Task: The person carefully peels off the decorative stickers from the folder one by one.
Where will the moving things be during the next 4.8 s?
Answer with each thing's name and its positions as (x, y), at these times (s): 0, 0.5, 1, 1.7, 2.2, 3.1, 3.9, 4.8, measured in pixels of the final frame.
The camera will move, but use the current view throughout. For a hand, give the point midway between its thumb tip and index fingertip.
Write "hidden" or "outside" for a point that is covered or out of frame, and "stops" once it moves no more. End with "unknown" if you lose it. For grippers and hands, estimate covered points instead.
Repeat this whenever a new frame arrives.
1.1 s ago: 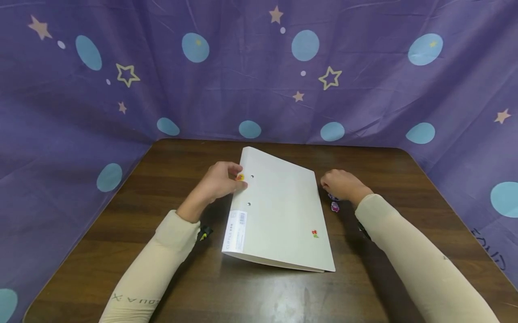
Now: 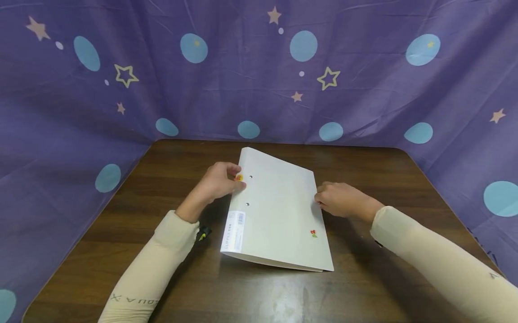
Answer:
red and green flower sticker: (313, 233) (313, 233) (313, 233) (310, 235) (310, 235) hidden (308, 235) (315, 220)
right hand: (317, 205) (312, 220) (309, 233) (307, 235) (307, 235) (307, 236) (307, 237) (316, 223)

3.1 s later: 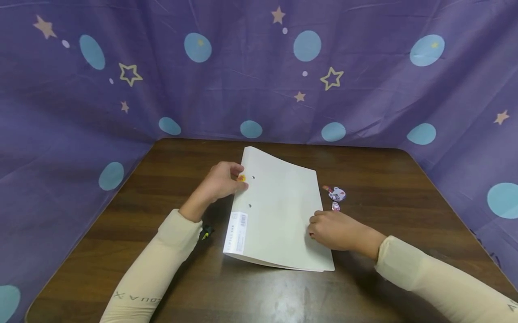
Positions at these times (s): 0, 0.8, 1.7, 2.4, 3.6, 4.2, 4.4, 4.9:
red and green flower sticker: hidden (311, 234) (318, 220) hidden hidden hidden hidden hidden
right hand: (309, 236) (310, 236) (319, 223) (337, 197) (332, 195) (325, 191) (320, 190) (301, 193)

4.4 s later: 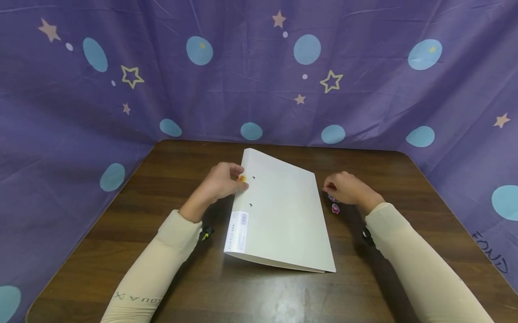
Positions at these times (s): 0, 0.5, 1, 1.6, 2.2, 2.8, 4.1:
white folder: (278, 215) (279, 215) (279, 213) (282, 212) (282, 209) stops
yellow and orange sticker: (243, 179) (243, 179) (243, 179) (243, 179) (243, 179) (243, 179) (249, 164)
left hand: (240, 178) (240, 177) (240, 173) (243, 173) (245, 173) (246, 168) (247, 167)
right hand: (320, 191) (301, 194) (293, 196) (285, 194) (281, 192) (271, 179) (248, 166)

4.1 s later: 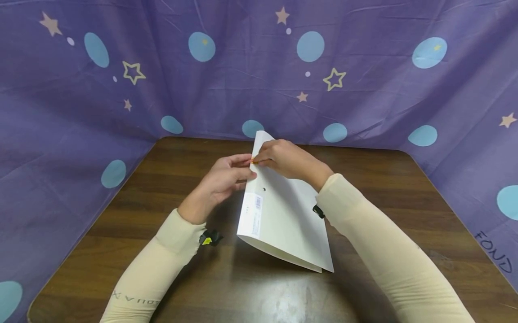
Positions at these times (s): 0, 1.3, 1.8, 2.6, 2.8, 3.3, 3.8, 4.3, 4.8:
yellow and orange sticker: (253, 161) (255, 162) (254, 162) (298, 161) (314, 166) (332, 175) (332, 189) (336, 190) hidden
right hand: (251, 164) (252, 165) (252, 161) (294, 158) (309, 163) (324, 177) (328, 189) stops

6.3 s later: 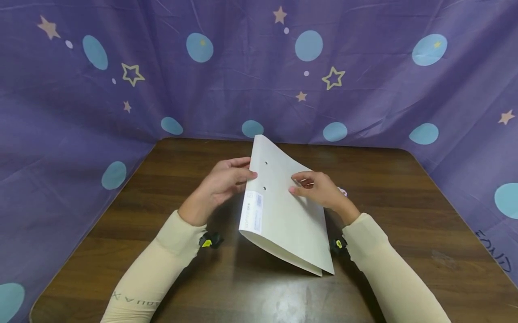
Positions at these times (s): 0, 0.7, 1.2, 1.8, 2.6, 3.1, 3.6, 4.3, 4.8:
white folder: (286, 206) (285, 198) (285, 196) (278, 180) (271, 196) (271, 203) (272, 207) (273, 211) (273, 212)
left hand: (249, 167) (253, 157) (259, 152) (273, 137) (287, 156) (291, 169) (264, 173) (248, 199) (250, 203)
right hand: (286, 184) (281, 178) (275, 167) (279, 153) (291, 163) (298, 177) (302, 183) (301, 194) (301, 198)

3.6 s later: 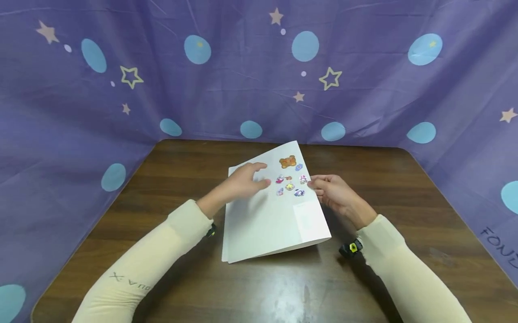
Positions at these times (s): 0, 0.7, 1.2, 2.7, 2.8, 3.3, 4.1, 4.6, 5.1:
pink and white cartoon sticker: (303, 179) (303, 179) (303, 179) (303, 179) (303, 179) (318, 195) (320, 189) (318, 185) (313, 186)
left hand: (262, 173) (247, 199) (249, 203) (224, 183) (223, 184) (225, 182) (227, 175) stops
right hand: (301, 182) (300, 194) (300, 198) (300, 202) (299, 202) (299, 202) (300, 200) (302, 195) (302, 194)

